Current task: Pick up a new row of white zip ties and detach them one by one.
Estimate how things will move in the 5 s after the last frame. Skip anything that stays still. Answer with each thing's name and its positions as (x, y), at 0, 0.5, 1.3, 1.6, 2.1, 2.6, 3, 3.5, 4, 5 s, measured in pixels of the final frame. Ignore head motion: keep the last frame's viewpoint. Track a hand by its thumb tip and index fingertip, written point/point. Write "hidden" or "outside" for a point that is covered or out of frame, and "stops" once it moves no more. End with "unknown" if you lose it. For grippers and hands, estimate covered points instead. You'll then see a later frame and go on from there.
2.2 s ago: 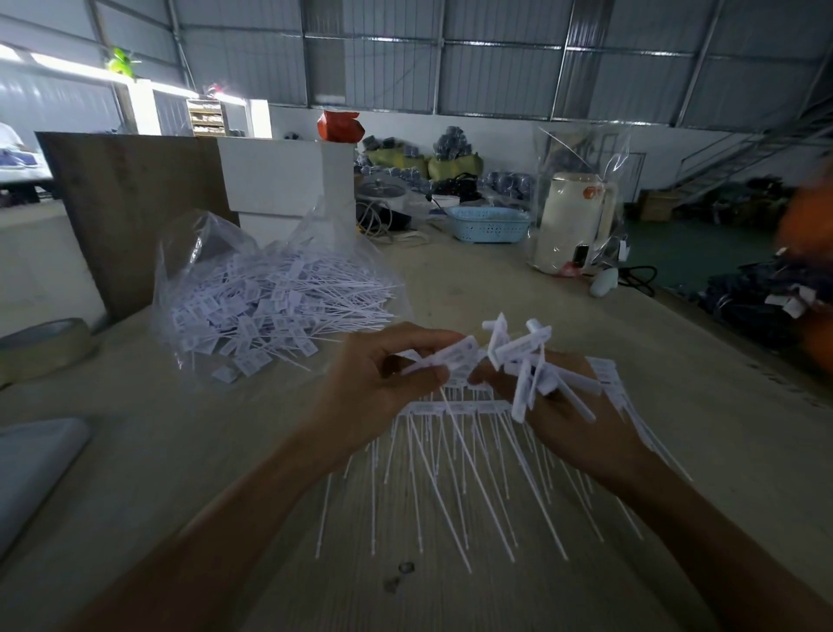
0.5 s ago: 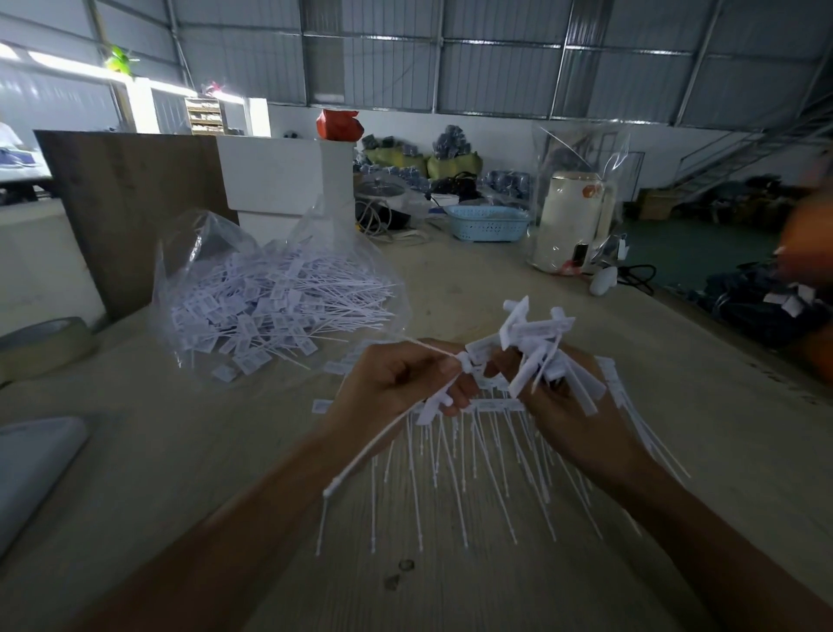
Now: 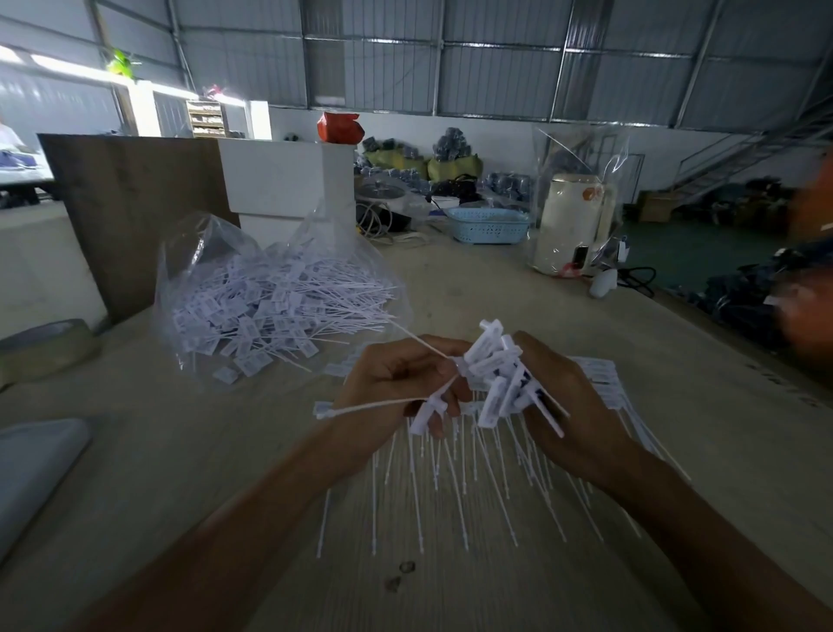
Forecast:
bunch of detached white zip ties: hidden (503, 369) (540, 337) (549, 332) (555, 330) (547, 333) (531, 344) (563, 326) (557, 330) (513, 346)
short strip of white zip ties: (445, 384) (427, 370) (444, 365) (453, 354) (449, 365) (455, 355) (436, 359) (420, 332) (443, 324) (455, 323)
left hand: (447, 369)/(465, 358) (432, 363)/(456, 344) (459, 367)/(465, 339) (443, 358)/(444, 334) (449, 363)/(461, 358) (444, 349)/(460, 369) (434, 361)/(421, 346) (427, 339)/(389, 300) (439, 352)/(451, 330) (456, 348)/(478, 343)

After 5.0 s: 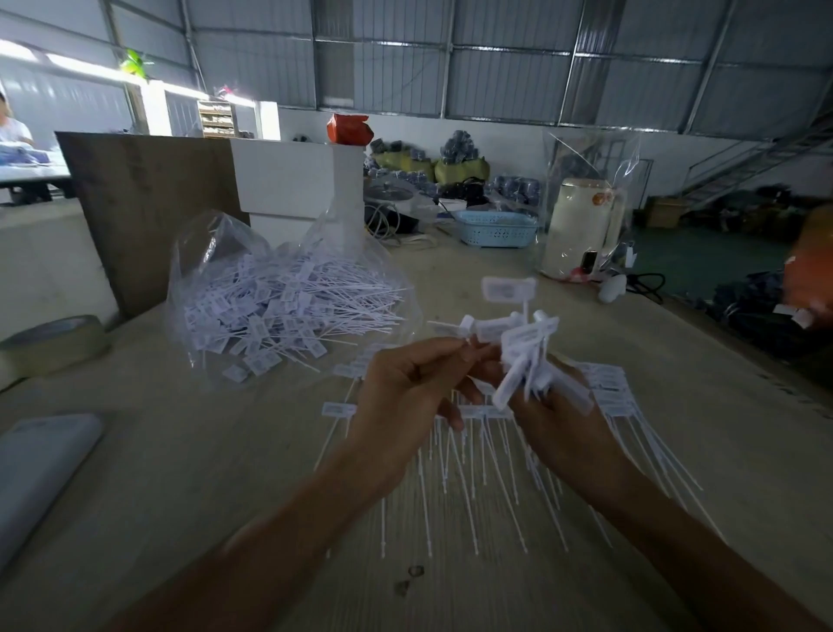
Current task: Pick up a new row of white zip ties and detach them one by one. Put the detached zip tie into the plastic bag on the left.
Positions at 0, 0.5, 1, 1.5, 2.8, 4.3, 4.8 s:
bunch of detached white zip ties: (526, 352) (505, 376) (504, 404) (490, 391) hidden hidden hidden
clear plastic bag of zip ties: (289, 298) (289, 298) (289, 298) (289, 298) (261, 299) (267, 288) (274, 299)
left hand: (470, 353)/(492, 347) (440, 309)/(434, 261) (554, 436)/(543, 356) (530, 396)/(504, 371) (359, 364)/(346, 361) (199, 201)/(192, 197) (249, 249)/(243, 234)
right hand: (500, 381)/(495, 384) (484, 416)/(459, 391) (470, 404)/(472, 407) (472, 418)/(461, 427) (347, 305)/(351, 326) (336, 279)/(335, 302) (337, 287)/(337, 310)

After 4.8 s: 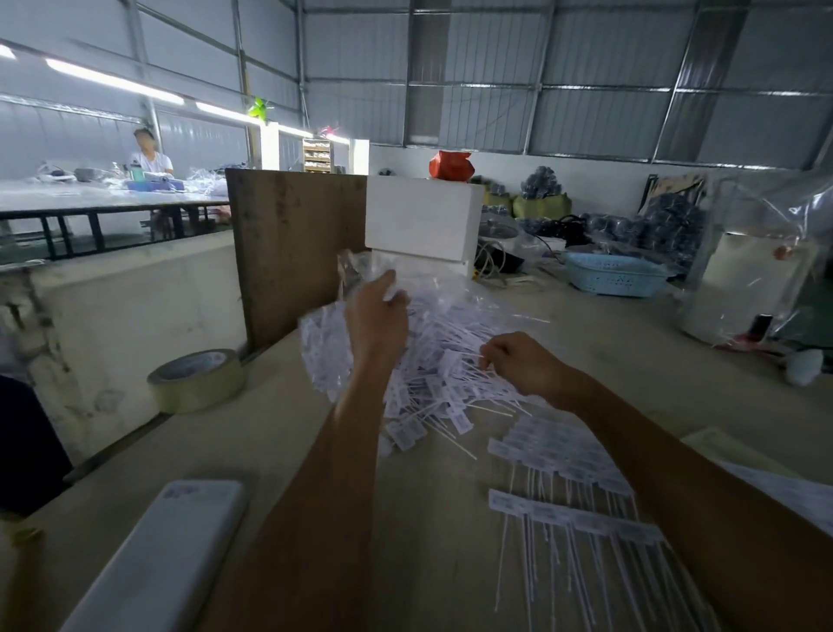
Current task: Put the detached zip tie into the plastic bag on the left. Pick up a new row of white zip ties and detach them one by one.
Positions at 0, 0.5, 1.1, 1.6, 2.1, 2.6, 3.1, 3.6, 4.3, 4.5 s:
long row of white zip ties: (575, 519) (575, 519) (575, 519) (664, 544) outside outside outside (775, 567) (816, 627) (798, 629)
left hand: (398, 293)/(391, 275) (413, 259)/(393, 255) (415, 258)/(393, 231) (589, 341)/(600, 343) (688, 508)/(669, 502) (632, 465)/(623, 455) (812, 497)/(802, 450) (817, 516)/(789, 490) outside/(808, 486) (829, 516)/(804, 479)
right hand: (486, 342)/(484, 369) (491, 299)/(490, 293) (493, 357)/(486, 326) (755, 538)/(734, 529) (826, 541)/(814, 543) outside outside outside outside outside

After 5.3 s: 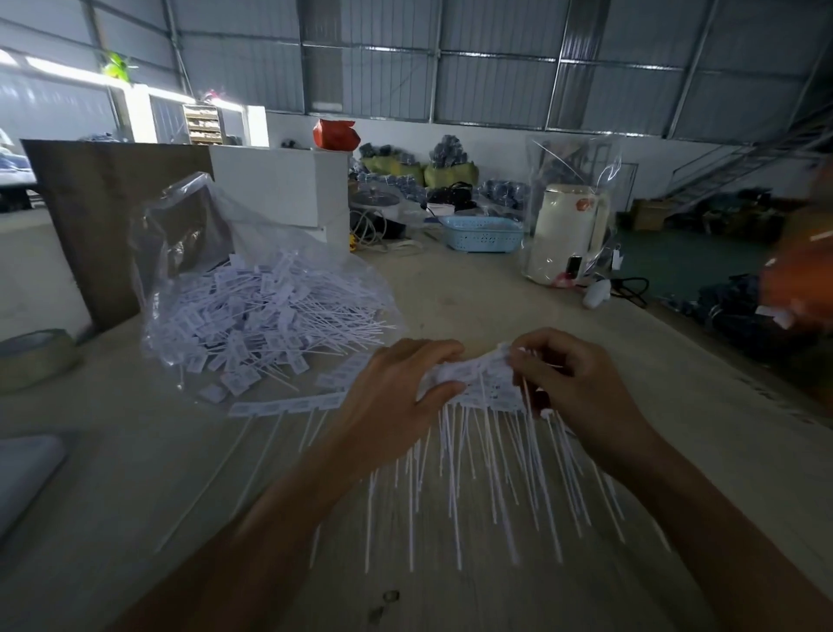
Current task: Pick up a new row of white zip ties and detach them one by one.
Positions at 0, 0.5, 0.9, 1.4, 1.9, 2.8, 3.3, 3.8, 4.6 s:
long row of white zip ties: (336, 403) (340, 394) (339, 395) (343, 394) (342, 391) (344, 396) (344, 400) (348, 388) (337, 400)
bunch of detached white zip ties: hidden (510, 342) (507, 341) (519, 332) (523, 339) (536, 330) (525, 335) (509, 337) (502, 338)
left hand: (463, 377)/(460, 350) (452, 374)/(457, 368) (434, 381)/(457, 368) (460, 362)/(459, 365) (451, 366)/(459, 364) (451, 377)/(471, 373) (457, 376)/(468, 372) (448, 382)/(472, 349) (447, 367)/(457, 359)
right hand: (513, 353)/(506, 360) (500, 362)/(491, 352) (501, 365)/(489, 359) (501, 364)/(499, 336) (511, 361)/(505, 312) (540, 339)/(522, 350) (523, 342)/(505, 380) (499, 358)/(501, 387) (492, 360)/(483, 379)

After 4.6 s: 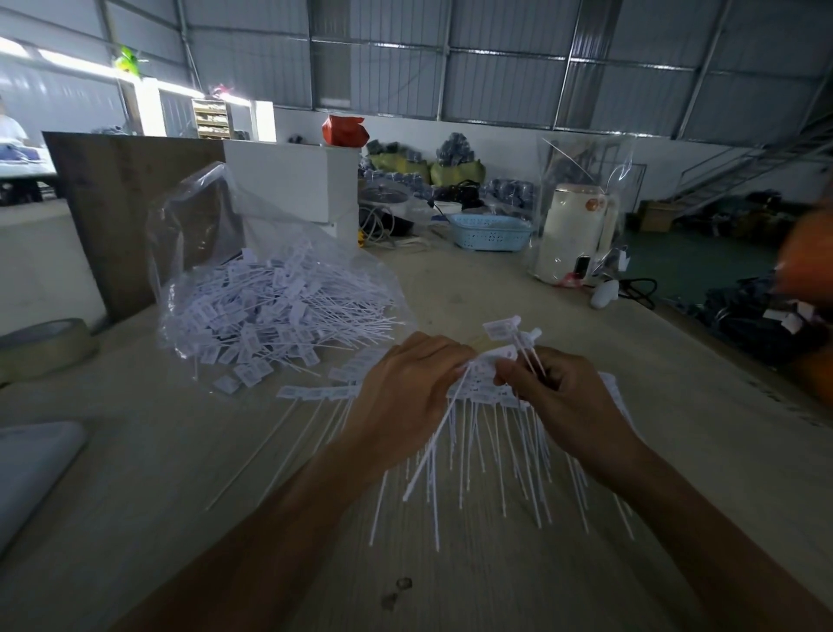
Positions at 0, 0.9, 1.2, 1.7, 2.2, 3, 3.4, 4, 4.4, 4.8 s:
long row of white zip ties: (349, 392) (348, 401) (344, 405) (448, 371) (460, 384) (468, 375) (463, 378) (465, 377) (460, 374) (462, 383)
bunch of detached white zip ties: (513, 335) (518, 342) (503, 351) (508, 341) (497, 349) (508, 340) (504, 341) (498, 346) (511, 336) (514, 334)
left hand: (457, 363)/(467, 355) (460, 369)/(477, 353) (440, 383)/(471, 365) (464, 371)/(469, 354) (475, 387)/(485, 368) (453, 375)/(469, 362) (444, 374)/(466, 364) (449, 375)/(472, 358) (473, 381)/(474, 353) (485, 392)/(478, 362)
right hand: (503, 356)/(493, 374) (504, 352)/(490, 379) (494, 374)/(490, 392) (506, 352)/(503, 389) (486, 367)/(495, 408) (498, 362)/(498, 397) (493, 371)/(501, 397) (491, 367)/(497, 405) (508, 353)/(510, 392) (503, 354)/(496, 387)

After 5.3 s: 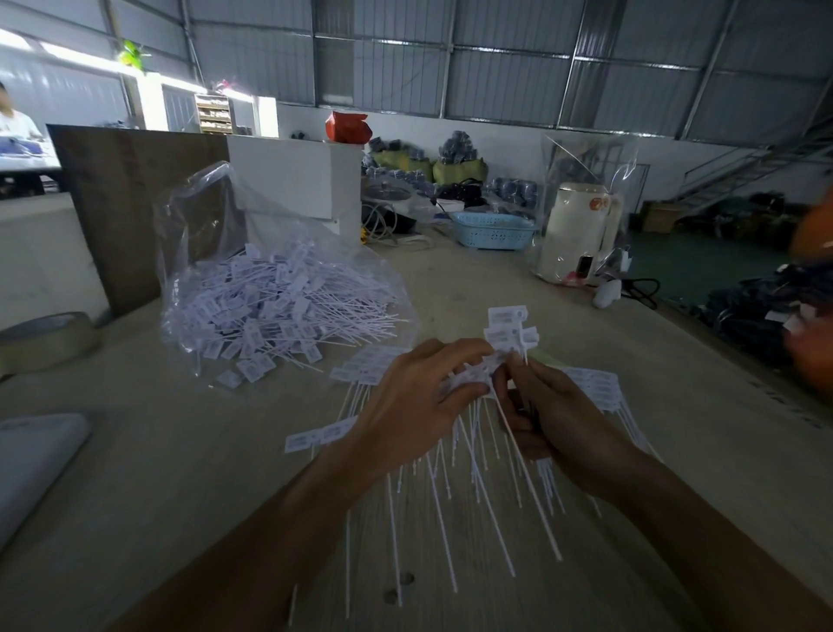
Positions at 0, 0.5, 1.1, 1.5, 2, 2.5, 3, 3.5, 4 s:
long row of white zip ties: (463, 378) (459, 377) (463, 378) (470, 371) (471, 375) (470, 374) (449, 360) (446, 358) (442, 350)
bunch of detached white zip ties: (512, 331) (517, 329) (526, 328) (509, 329) (504, 332) (507, 331) (492, 371) (465, 416) (528, 329)
left hand: (484, 383)/(488, 343) (483, 384)/(485, 344) (480, 385)/(483, 347) (465, 368)/(472, 361) (459, 373)/(473, 368) (473, 375)/(484, 355) (454, 363)/(467, 342) (452, 358)/(459, 337) (449, 352)/(449, 337)
right hand: (507, 352)/(505, 398) (511, 356)/(493, 391) (514, 353)/(507, 386) (503, 362)/(494, 392) (498, 366)/(498, 396) (499, 361)/(491, 386) (482, 403)/(520, 427) (481, 449)/(508, 465) (519, 360)/(516, 384)

